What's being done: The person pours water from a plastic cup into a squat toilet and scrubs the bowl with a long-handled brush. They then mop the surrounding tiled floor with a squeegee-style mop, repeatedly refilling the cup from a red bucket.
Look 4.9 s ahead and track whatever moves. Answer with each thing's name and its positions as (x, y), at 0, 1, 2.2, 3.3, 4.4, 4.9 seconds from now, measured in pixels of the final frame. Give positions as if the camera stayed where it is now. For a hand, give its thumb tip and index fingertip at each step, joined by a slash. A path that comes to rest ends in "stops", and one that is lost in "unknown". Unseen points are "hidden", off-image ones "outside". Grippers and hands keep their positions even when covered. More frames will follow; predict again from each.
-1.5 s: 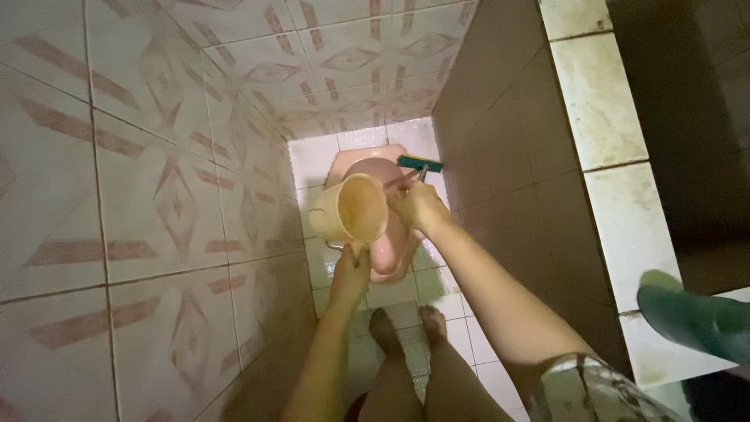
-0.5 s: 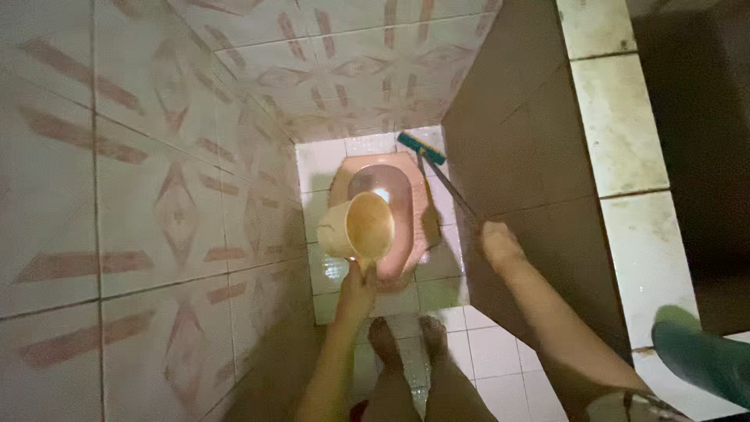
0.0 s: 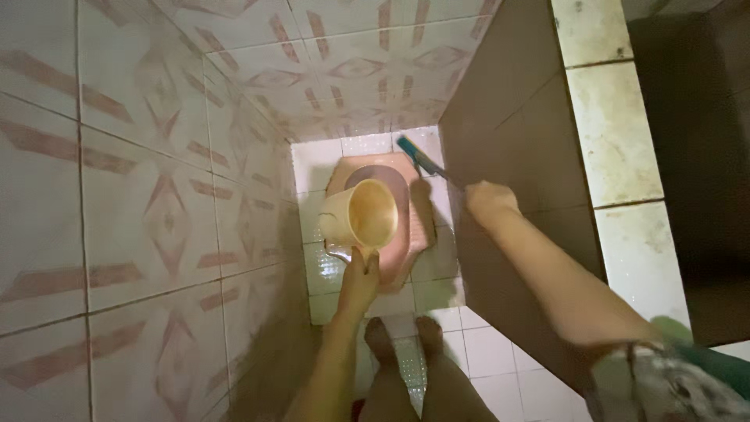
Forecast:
cream plastic dipper cup: (360, 217) (335, 223) (298, 204) (350, 219) (380, 241) (427, 292)
long-handled green scrub brush: (435, 169) (401, 144) (365, 134) (472, 266) (470, 231) (492, 288)
left hand: (374, 255)/(357, 245) (355, 256)/(345, 254) (320, 240)/(320, 247) (360, 259)/(347, 249) (383, 287)/(371, 285) (434, 336)/(412, 320)
right hand: (479, 203)/(479, 202) (470, 158)/(468, 155) (429, 145)/(430, 143) (511, 343)/(512, 326) (481, 316)/(486, 312) (506, 369)/(508, 359)

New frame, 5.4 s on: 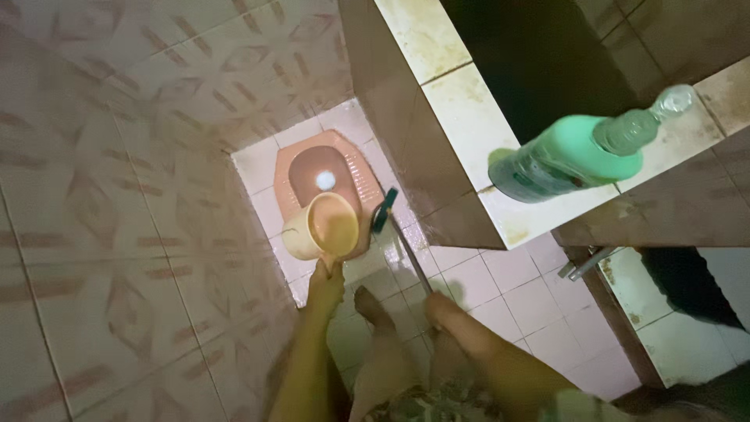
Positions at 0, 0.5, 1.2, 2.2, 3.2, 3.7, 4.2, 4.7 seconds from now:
cream plastic dipper cup: (322, 229) (334, 250) (317, 299) (221, 331) (159, 302) (150, 298) (155, 297) (160, 299)
long-handled green scrub brush: (405, 245) (405, 263) (413, 276) (324, 243) (256, 214) (238, 193) (233, 185) (238, 196)
left hand: (341, 260)/(337, 265) (357, 291)/(342, 289) (345, 326)/(338, 326) (257, 351)/(248, 353) (195, 314)/(207, 323) (185, 312)/(194, 320) (188, 311)/(192, 318) (193, 311)/(206, 319)
right hand: (429, 309)/(431, 305) (442, 333)/(446, 335) (457, 327)/(467, 332) (380, 260)/(387, 258) (300, 205)/(300, 198) (288, 198)/(288, 190) (298, 197)/(292, 189) (291, 208)/(280, 198)

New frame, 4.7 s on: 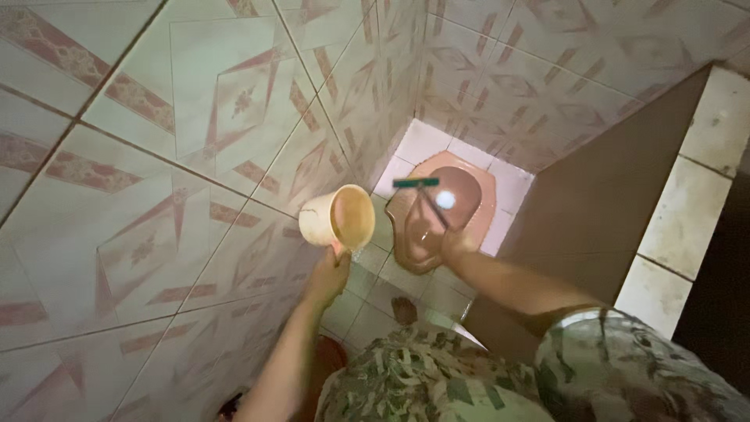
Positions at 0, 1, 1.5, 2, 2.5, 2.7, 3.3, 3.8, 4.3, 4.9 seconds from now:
cream plastic dipper cup: (339, 218) (339, 217) (338, 214) (340, 218) (345, 219) (343, 219) (372, 208) (398, 173) (408, 177) (407, 179)
long-handled green scrub brush: (430, 204) (422, 218) (411, 205) (421, 212) (440, 204) (421, 241) (449, 230) (476, 292) (486, 321) (508, 260)
left hand: (349, 252)/(341, 259) (350, 252)/(341, 261) (349, 253)/(339, 259) (354, 247)/(341, 250) (354, 253)/(342, 252) (353, 253)/(343, 255) (377, 241)/(370, 233) (393, 204)/(384, 211) (401, 204)/(392, 195) (399, 210)/(392, 211)
right hand: (450, 253)/(450, 237) (453, 265)/(453, 255) (439, 261)/(442, 256) (465, 247)/(467, 248) (466, 248)/(471, 254) (461, 272)/(465, 275) (480, 280)/(482, 280) (487, 354)/(482, 364) (473, 373)/(479, 365) (497, 316)/(498, 309)

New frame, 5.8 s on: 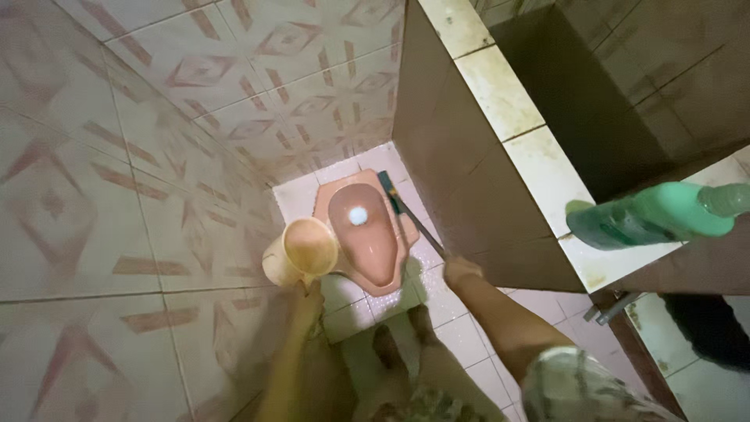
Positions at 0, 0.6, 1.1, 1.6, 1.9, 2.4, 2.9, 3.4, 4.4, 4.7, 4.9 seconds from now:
long-handled green scrub brush: (416, 223) (420, 224) (434, 245) (451, 272) (438, 258) (417, 238) (378, 249) (370, 230) (374, 215) (376, 231) (374, 239)
left hand: (317, 279)/(317, 286) (322, 279)/(323, 288) (326, 277)/(327, 285) (326, 277)/(324, 283) (314, 276)/(313, 281) (309, 278)/(308, 282) (304, 281)/(299, 279) (303, 282)/(305, 290) (306, 277)/(308, 284) stops
right hand: (452, 265)/(451, 265) (454, 269)/(452, 268) (472, 305)/(469, 291) (489, 327)/(494, 309) (494, 314)/(490, 288) (461, 279)/(460, 276) (379, 304)/(380, 295) (380, 263)/(384, 250) (392, 251)/(393, 245) (409, 254)/(411, 253) (397, 273)/(406, 267)

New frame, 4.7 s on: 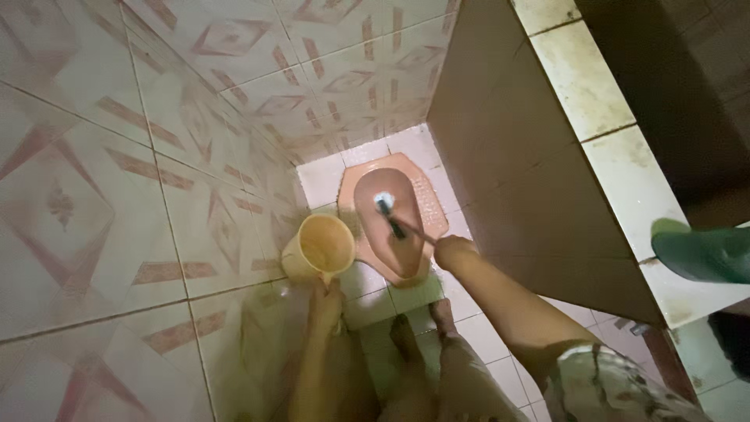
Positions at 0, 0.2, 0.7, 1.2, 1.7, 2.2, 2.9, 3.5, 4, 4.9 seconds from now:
cream plastic dipper cup: (319, 247) (324, 248) (331, 251) (341, 254) (332, 254) (325, 253) (321, 248) (325, 252) (332, 248) (325, 254)
long-handled green scrub brush: (408, 229) (405, 237) (405, 253) (436, 269) (428, 223) (407, 215) (404, 213) (425, 250) (427, 237) (429, 247)
left hand: (337, 280)/(331, 272) (339, 279)/(336, 276) (346, 280)/(346, 283) (358, 281)/(357, 289) (347, 286)/(345, 287) (344, 284)/(344, 288) (340, 276)/(340, 283) (342, 278)/(341, 279) (349, 277)/(349, 279) (341, 284)/(337, 284)
right hand: (442, 257)/(444, 255) (428, 275)/(436, 269) (451, 296)/(448, 286) (473, 317)/(473, 305) (465, 259)/(463, 256) (437, 230)/(450, 234) (455, 213)/(449, 208) (477, 279)/(476, 274) (455, 258)/(462, 265) (445, 296)/(448, 297)

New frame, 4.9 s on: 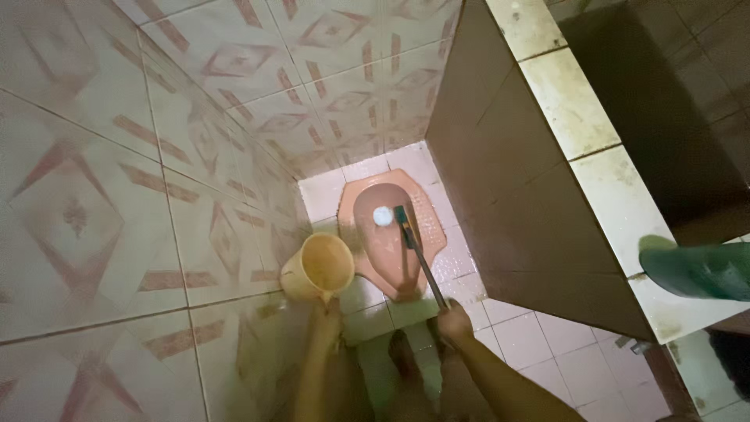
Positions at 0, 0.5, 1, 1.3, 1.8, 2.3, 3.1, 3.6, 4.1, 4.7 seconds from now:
cream plastic dipper cup: (319, 266) (323, 269) (336, 266) (340, 272) (364, 321) outside outside outside outside outside
long-handled green scrub brush: (422, 261) (428, 261) (474, 280) (495, 319) (507, 308) (482, 381) outside outside (431, 406) (432, 401)
left hand: (334, 296)/(331, 297) (341, 299)/(338, 302) (351, 292)/(349, 297) (358, 297)/(356, 304) (395, 345)/(396, 357) outside outside outside outside outside
right hand: (437, 310)/(440, 311) (464, 308)/(466, 303) (523, 352)/(526, 338) (524, 363)/(529, 360) (543, 365)/(541, 360) (546, 383)/(535, 372) outside/(504, 409) outside (500, 411)/(491, 398) (504, 419)/(495, 401)

